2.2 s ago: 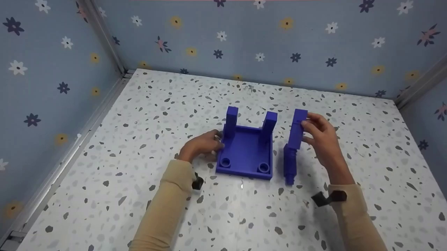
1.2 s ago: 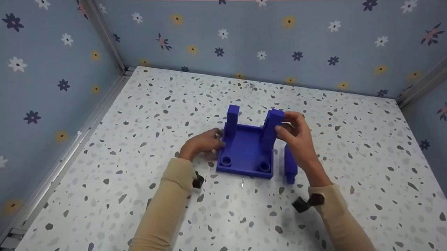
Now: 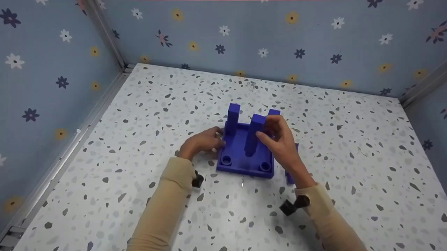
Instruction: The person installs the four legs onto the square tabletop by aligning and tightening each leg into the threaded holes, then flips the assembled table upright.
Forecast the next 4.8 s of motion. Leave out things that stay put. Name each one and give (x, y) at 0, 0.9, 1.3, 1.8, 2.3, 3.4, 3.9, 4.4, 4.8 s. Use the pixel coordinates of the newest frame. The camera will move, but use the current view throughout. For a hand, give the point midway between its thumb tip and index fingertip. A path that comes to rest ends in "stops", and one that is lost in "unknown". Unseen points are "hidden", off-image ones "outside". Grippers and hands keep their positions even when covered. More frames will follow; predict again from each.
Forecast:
blue square table leg: (254, 134) (239, 140) (231, 145) (227, 148) stops
right hand: (255, 123) (240, 132) (232, 136) (227, 141) (226, 143) (224, 134) (223, 138) (226, 133) (224, 131)

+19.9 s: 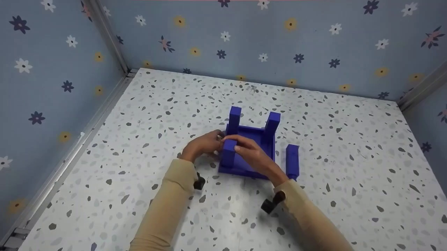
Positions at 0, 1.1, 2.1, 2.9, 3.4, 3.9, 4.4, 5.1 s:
right hand: (223, 141) (224, 140) (232, 135) (256, 136) (271, 138) (285, 140) (289, 140) (293, 143)

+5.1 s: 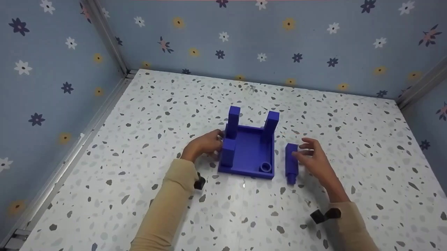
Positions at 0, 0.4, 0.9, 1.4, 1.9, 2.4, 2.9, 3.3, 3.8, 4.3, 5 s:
blue square table leg: (292, 163) (292, 163) (292, 164) (295, 163) (295, 163) (293, 158) (288, 155) (284, 152) (278, 152) (272, 154) (270, 157)
right hand: (293, 142) (289, 144) (288, 147) (291, 147) (293, 146) (290, 141) (287, 139) (284, 139) (278, 141) (274, 144) (271, 150)

